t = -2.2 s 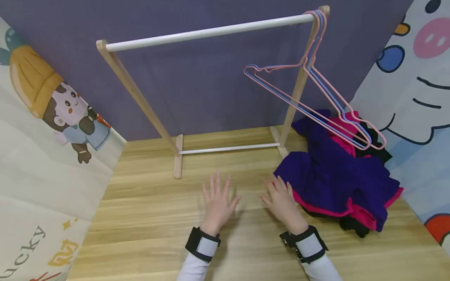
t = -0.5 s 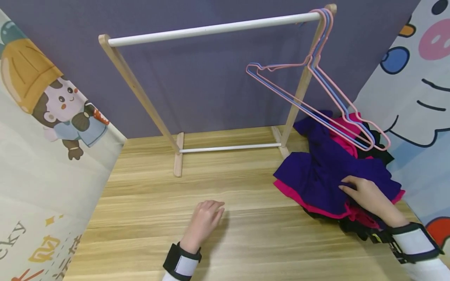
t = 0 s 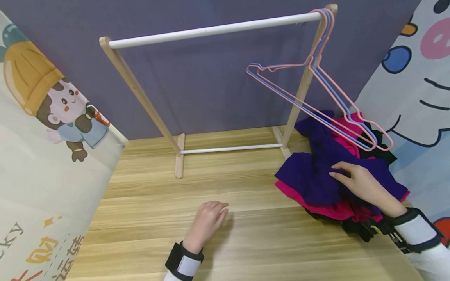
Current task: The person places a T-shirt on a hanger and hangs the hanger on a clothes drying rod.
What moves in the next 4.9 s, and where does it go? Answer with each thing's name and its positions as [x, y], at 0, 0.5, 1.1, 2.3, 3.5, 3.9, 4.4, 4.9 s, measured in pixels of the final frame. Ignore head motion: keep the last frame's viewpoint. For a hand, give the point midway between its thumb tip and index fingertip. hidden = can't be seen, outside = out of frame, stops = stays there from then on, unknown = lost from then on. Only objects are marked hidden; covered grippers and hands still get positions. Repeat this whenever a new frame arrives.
purple T-shirt: [330, 173] [324, 168] [309, 170] [276, 177] [269, 193] [263, 197] [262, 197] [247, 182]
left hand: [230, 210] [234, 209] [240, 200] [256, 177] [239, 172] [226, 165] [234, 163] [218, 160]
right hand: [334, 172] [320, 157] [296, 149] [261, 147] [262, 171] [261, 181] [246, 169] [245, 141]

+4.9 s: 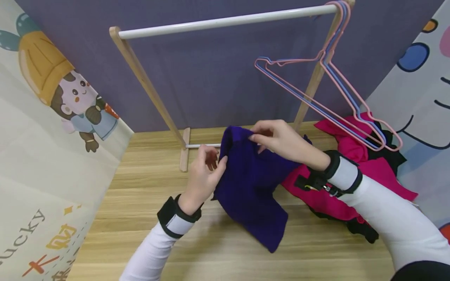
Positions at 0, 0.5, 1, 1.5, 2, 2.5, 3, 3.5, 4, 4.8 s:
purple T-shirt: [253, 180] [244, 137] [236, 122] [232, 128] [252, 169] [255, 186] [256, 192] [253, 194] stops
left hand: [224, 156] [209, 143] [189, 98] [187, 88] [219, 136] [234, 158] [236, 176] [236, 185] [235, 185] [232, 189]
right hand: [252, 138] [259, 82] [285, 56] [295, 89] [301, 144] [307, 170] [308, 181] [339, 128] [349, 102] [336, 90]

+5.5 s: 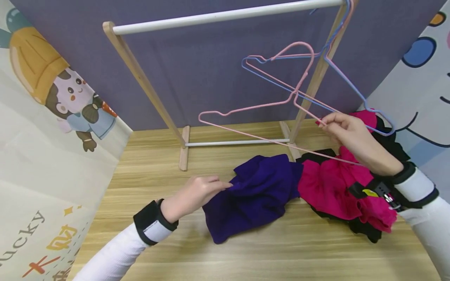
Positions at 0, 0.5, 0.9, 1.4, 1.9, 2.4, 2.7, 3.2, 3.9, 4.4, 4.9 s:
purple T-shirt: [252, 195] [247, 194] [244, 190] [245, 192] [247, 192] [248, 192] [248, 193] [245, 190] [240, 191] [239, 189] [239, 186]
pink wire hanger: [294, 104] [317, 139] [334, 142] [327, 140] [329, 144] [320, 151] [295, 152] [269, 153] [239, 158] [229, 155] [224, 151]
left hand: [228, 189] [214, 174] [209, 166] [213, 176] [215, 178] [219, 176] [226, 175] [228, 165] [231, 163] [232, 158] [226, 154]
right hand: [325, 124] [353, 142] [367, 146] [357, 146] [357, 150] [349, 155] [327, 157] [301, 158] [271, 164] [260, 164] [276, 161]

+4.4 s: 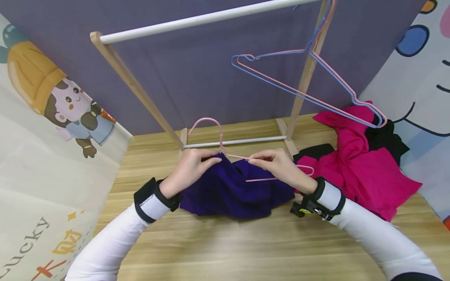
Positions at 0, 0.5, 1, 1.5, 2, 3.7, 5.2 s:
purple T-shirt: [231, 188] [230, 185] [222, 173] [224, 170] [222, 170] [226, 178] [238, 183]
pink wire hanger: [221, 155] [215, 151] [201, 137] [199, 130] [193, 130] [205, 152] [226, 155]
left hand: [223, 158] [217, 154] [200, 139] [197, 132] [191, 133] [204, 156] [225, 158]
right hand: [252, 162] [266, 158] [261, 196] [252, 150] [255, 160] [292, 149] [276, 163]

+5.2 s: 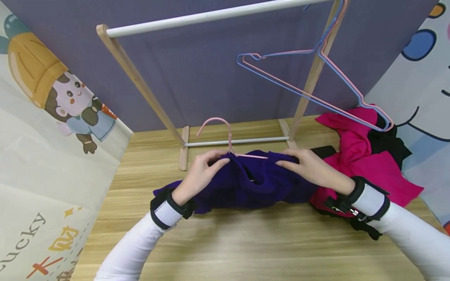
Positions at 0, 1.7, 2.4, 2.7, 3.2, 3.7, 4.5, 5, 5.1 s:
purple T-shirt: [243, 183] [251, 179] [252, 181] [245, 175] [235, 155] [219, 130] [191, 133] [183, 137] [183, 137]
pink wire hanger: [231, 155] [238, 143] [233, 129] [229, 121] [213, 91] [195, 57] [159, 55] [154, 73] [154, 74]
left hand: [231, 157] [205, 156] [206, 130] [202, 121] [189, 137] [190, 167] [184, 182] [187, 188] [187, 189]

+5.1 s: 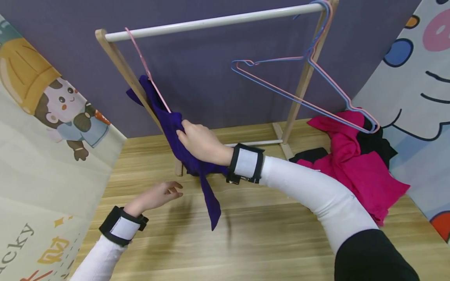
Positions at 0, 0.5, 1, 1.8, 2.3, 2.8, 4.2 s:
purple T-shirt: [179, 140] [178, 140] [186, 144] [192, 148] stops
left hand: [184, 192] [185, 197] [195, 210] [238, 228] [261, 232] [280, 237] [295, 183]
right hand: [180, 134] [179, 139] [193, 169] [247, 186] [307, 179] [342, 196] [327, 161]

